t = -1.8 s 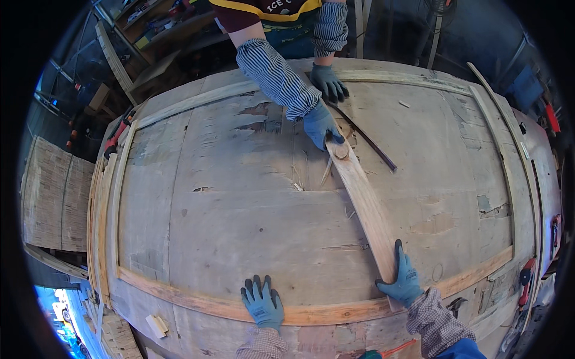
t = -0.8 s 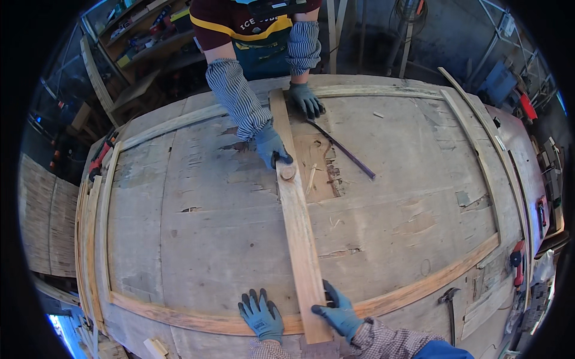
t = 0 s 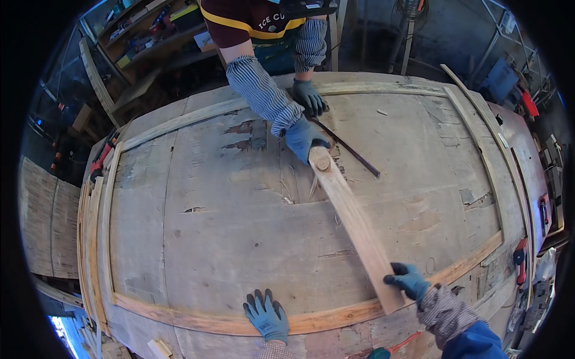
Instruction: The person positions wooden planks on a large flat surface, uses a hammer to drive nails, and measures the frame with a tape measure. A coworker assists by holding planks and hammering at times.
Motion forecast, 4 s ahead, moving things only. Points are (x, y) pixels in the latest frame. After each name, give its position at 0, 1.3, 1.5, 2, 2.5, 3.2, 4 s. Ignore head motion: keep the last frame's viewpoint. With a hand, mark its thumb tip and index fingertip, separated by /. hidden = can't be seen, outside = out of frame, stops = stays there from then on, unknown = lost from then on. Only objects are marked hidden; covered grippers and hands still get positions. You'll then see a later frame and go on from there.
wide wooden plank with a knot: (340, 193) (300, 201) stops
claw hammer: (457, 292) (457, 292) (457, 292) (457, 292) (451, 305) (455, 305) (381, 172)
left hand: (275, 305)/(268, 291) (266, 317)/(252, 303) (268, 358)/(254, 348) outside outside (256, 303)/(234, 300) (258, 303)/(237, 304)
right hand: (385, 279)/(383, 269) (373, 301)/(380, 283) (419, 328)/(422, 318) (409, 349)/(413, 341) (446, 326)/(462, 313) (437, 337)/(439, 334) (388, 181)/(380, 162)

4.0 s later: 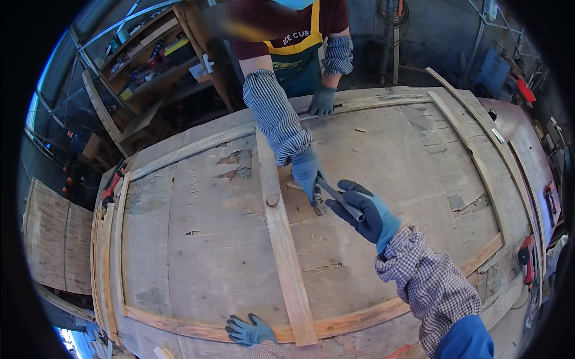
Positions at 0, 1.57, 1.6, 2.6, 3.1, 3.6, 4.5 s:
claw hammer: (334, 195) (163, 152) stops
right hand: (344, 202)/(339, 183) (415, 268)/(427, 250) (416, 268)/(428, 250) unknown

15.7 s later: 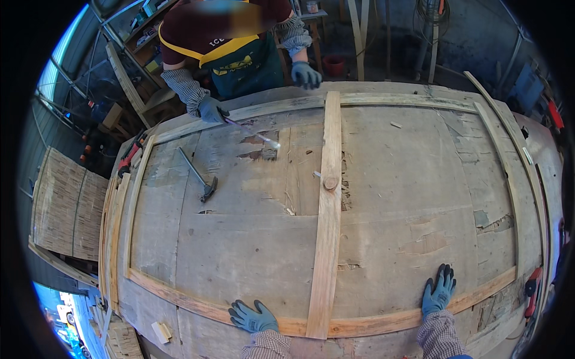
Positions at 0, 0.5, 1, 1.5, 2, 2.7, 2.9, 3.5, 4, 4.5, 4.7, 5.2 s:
left hand: (255, 304)/(237, 303) (255, 303)/(236, 303) (254, 292)/(235, 292) (226, 322)/(227, 313) outside/(360, 355) outside/(418, 355) (437, 350)/(432, 346) (461, 341)/(454, 341) outside outside outside outside
right hand: (432, 283)/(445, 265) (432, 281)/(445, 265) (431, 304)/(442, 288) outside outside outside outside/(484, 357) (518, 317)/(528, 306) (512, 309)/(522, 296) (508, 311)/(517, 298) (488, 336)/(499, 322) (457, 348)/(466, 335)

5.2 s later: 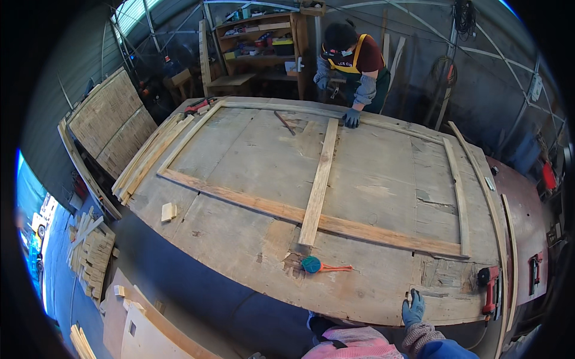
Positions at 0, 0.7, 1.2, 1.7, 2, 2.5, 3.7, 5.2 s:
left hand: (256, 355)/(259, 354) (218, 284)/(212, 279) (256, 220)/(244, 207) (265, 215)/(242, 201) (264, 214)/(240, 201) unknown
right hand: (404, 303)/(413, 290) (357, 277)/(367, 266) (360, 275)/(372, 267) (371, 229)/(383, 221) (364, 227)/(378, 219) stops

